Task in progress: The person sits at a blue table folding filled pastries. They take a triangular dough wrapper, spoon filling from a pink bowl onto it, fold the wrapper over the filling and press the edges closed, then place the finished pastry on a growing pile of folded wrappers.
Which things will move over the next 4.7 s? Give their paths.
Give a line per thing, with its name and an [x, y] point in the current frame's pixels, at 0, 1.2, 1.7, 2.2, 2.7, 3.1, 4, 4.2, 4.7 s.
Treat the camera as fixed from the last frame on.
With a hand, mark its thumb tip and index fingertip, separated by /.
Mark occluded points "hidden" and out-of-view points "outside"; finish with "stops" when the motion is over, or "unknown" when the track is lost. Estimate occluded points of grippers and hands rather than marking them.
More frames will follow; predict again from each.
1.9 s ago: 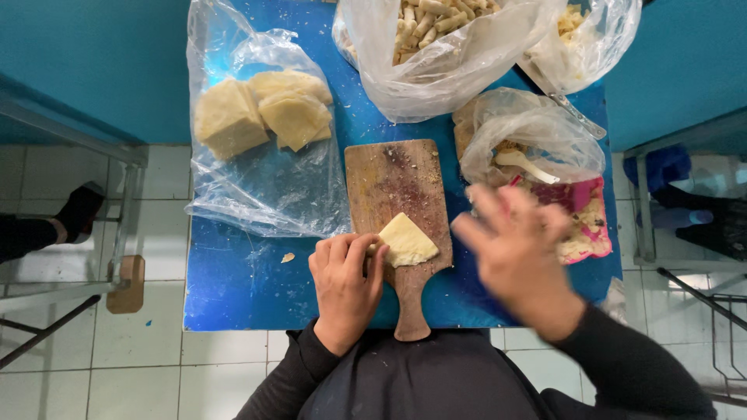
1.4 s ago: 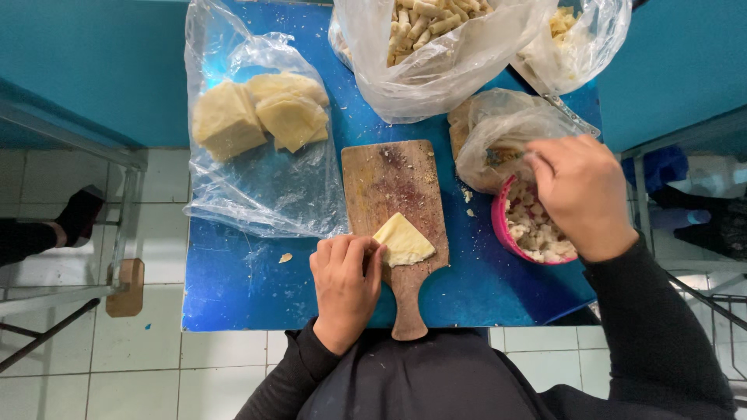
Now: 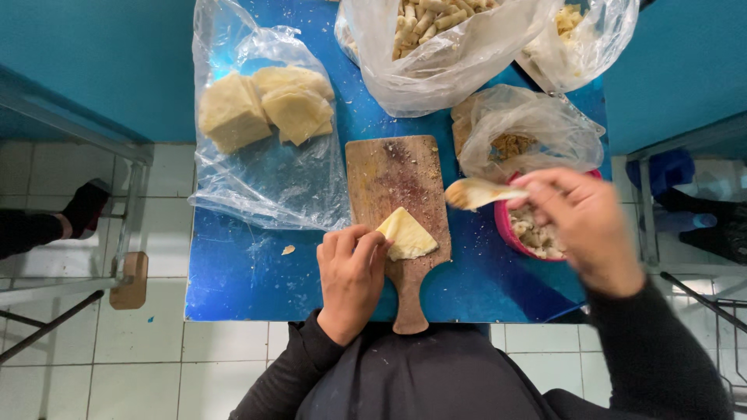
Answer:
small cream plastic spoon: [487, 194] [476, 195] [514, 153] [500, 166] stops
left hand: [386, 244]/[383, 240] [389, 236]/[397, 210] [389, 247]/[414, 219] [401, 253]/[414, 227] [401, 251]/[412, 228] [398, 256]/[409, 242] [402, 245]/[405, 236] stops
right hand: [533, 189]/[518, 186] [522, 201]/[512, 194] [504, 202]/[503, 179] [434, 255]/[432, 244] [435, 248]/[420, 231] [433, 247]/[424, 229] [424, 249]/[422, 239] [414, 250]/[417, 237] [414, 233]/[426, 234]

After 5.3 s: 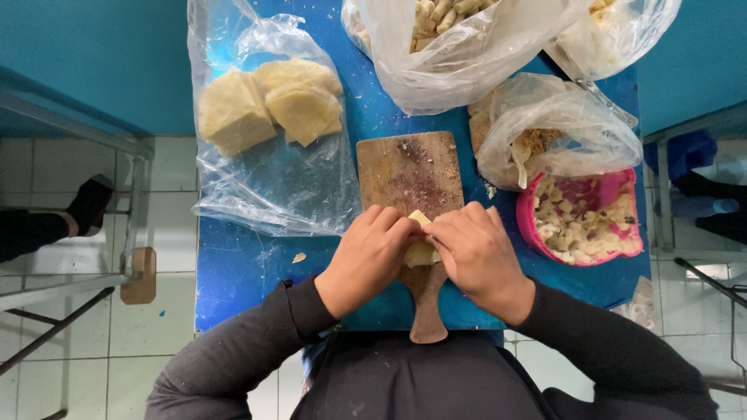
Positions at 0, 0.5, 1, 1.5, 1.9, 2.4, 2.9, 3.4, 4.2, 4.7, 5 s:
triangular dough wrapper: [420, 229] [422, 223] [420, 221] [419, 219] [419, 218] [415, 216] [414, 207] [423, 220] [421, 253] [457, 266] [464, 269]
left hand: [411, 240]/[414, 231] [403, 236]/[416, 224] [411, 233]/[411, 228] [406, 233]/[407, 223] [410, 230]/[408, 223] [407, 230]/[409, 209] [408, 228]/[405, 210] [416, 224]/[419, 180] [412, 256]/[414, 234] [452, 272]/[458, 240] [457, 273]/[465, 250]
right hand: [434, 244]/[427, 228] [437, 239]/[430, 226] [430, 225]/[429, 220] [427, 226]/[428, 221] [430, 234]/[420, 217] [432, 219]/[420, 209] [433, 213]/[419, 194] [441, 218]/[437, 203] [596, 249]/[561, 234] [569, 253]/[539, 245] [574, 252]/[543, 247]

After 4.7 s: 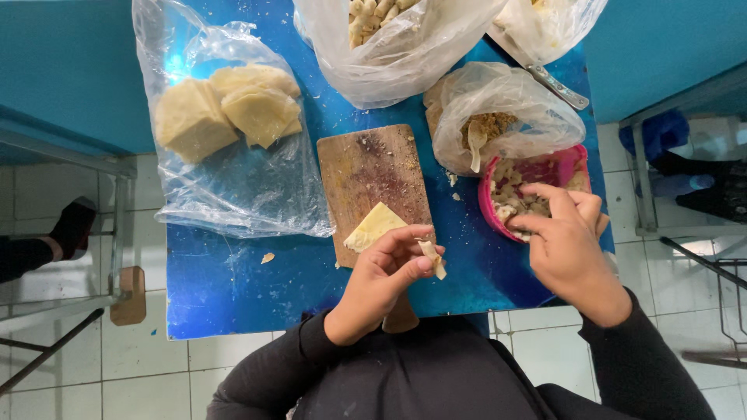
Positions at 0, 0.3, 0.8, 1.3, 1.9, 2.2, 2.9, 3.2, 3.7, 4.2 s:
triangular dough wrapper: [432, 257] [438, 259] [435, 258] [431, 252] [426, 249] [428, 251] [426, 251] [423, 248] [410, 146] hidden
left hand: [426, 263]/[431, 232] [432, 264]/[439, 241] [428, 261]/[433, 236] [425, 258]/[427, 236] [425, 259]/[425, 241] [423, 256]/[422, 239] [421, 256]/[421, 237] [415, 250]/[421, 224] [406, 167]/[389, 145] [429, 35]/outside
right hand: [540, 236]/[511, 230] [544, 234]/[514, 232] [494, 265]/[440, 251] [496, 280]/[450, 262] [494, 265]/[437, 253] [497, 267]/[444, 254] [492, 269]/[441, 260] [504, 254]/[497, 225] [536, 259]/[544, 238] [548, 249]/[542, 231]

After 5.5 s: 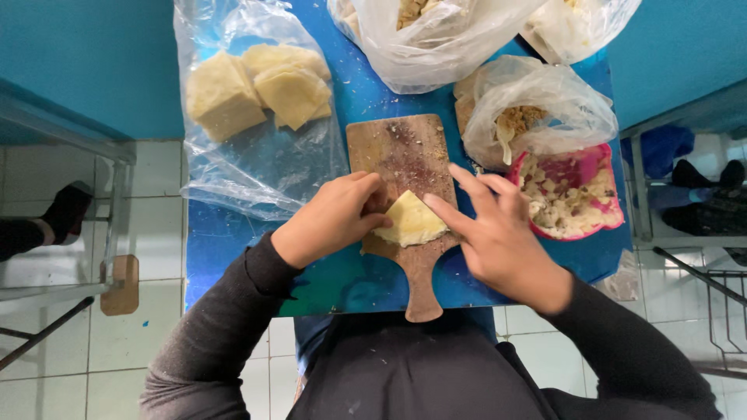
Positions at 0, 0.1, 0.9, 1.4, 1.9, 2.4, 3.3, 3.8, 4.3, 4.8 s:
small cream plastic spoon: [505, 139] [505, 139] [505, 139] [505, 139] [505, 139] [505, 139] [505, 139] [502, 140] [540, 112] [558, 102]
left hand: [388, 224]/[376, 203] [390, 224]/[377, 203] [392, 221]/[376, 202] [389, 219]/[374, 202] [381, 223]/[366, 203] [383, 220]/[367, 201] [381, 223]/[365, 204] [394, 231]/[382, 212] [475, 101]/[463, 87] [492, 53]/[501, 55]
right hand: [469, 236]/[427, 203] [451, 222]/[409, 198] [463, 241]/[416, 224] [446, 241]/[409, 231] [459, 229]/[415, 203] [461, 238]/[430, 211] [465, 287]/[467, 279] [509, 173]/[488, 156] [565, 118]/[570, 110] [577, 102]/[576, 100]

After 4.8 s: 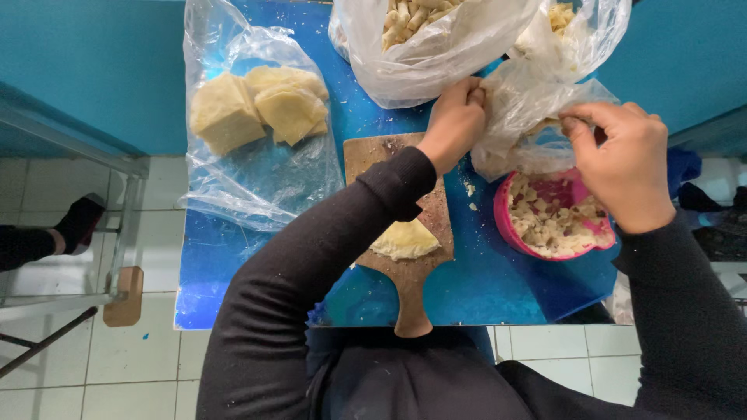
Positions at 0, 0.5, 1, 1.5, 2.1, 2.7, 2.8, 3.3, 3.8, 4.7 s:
small cream plastic spoon: [549, 124] [536, 139] [531, 135] [528, 134] [533, 139] [435, 220] [430, 220] [441, 222] [516, 140] [524, 146]
clear plastic bag of brown filling: [535, 123] [518, 126] stops
left hand: [486, 77]/[496, 79] [464, 167]/[466, 121] [417, 199]/[418, 168] [377, 243]/[367, 235] [383, 241]/[375, 235] [384, 241]/[382, 235] [385, 242]/[383, 236] [384, 241]/[387, 225] [385, 243]/[390, 236] [394, 237]/[393, 228]
right hand: [569, 124]/[569, 122] [558, 130]/[544, 129] [574, 124]/[561, 125] [571, 119]/[560, 121] [579, 123]/[566, 124] [478, 219]/[470, 213] [473, 231]/[462, 225] [493, 239]/[482, 232] [548, 171]/[532, 148] [442, 250]/[429, 235]

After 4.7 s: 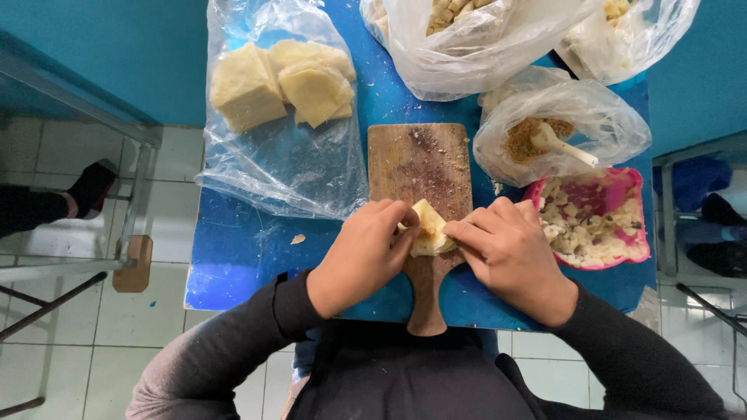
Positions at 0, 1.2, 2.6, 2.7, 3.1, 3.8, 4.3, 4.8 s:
left hand: [411, 231]/[412, 222] [411, 251]/[421, 236] [406, 261]/[423, 250] [402, 262]/[421, 250] [400, 256]/[419, 246] [401, 248]/[426, 237] [407, 247]/[420, 236] [410, 243]/[416, 232]
right hand: [460, 248]/[447, 231] [455, 252]/[441, 237] [440, 247]/[444, 214] [443, 247]/[445, 216] [452, 268]/[442, 249] [443, 256]/[435, 239] [448, 261]/[435, 242] [446, 252]/[433, 234]

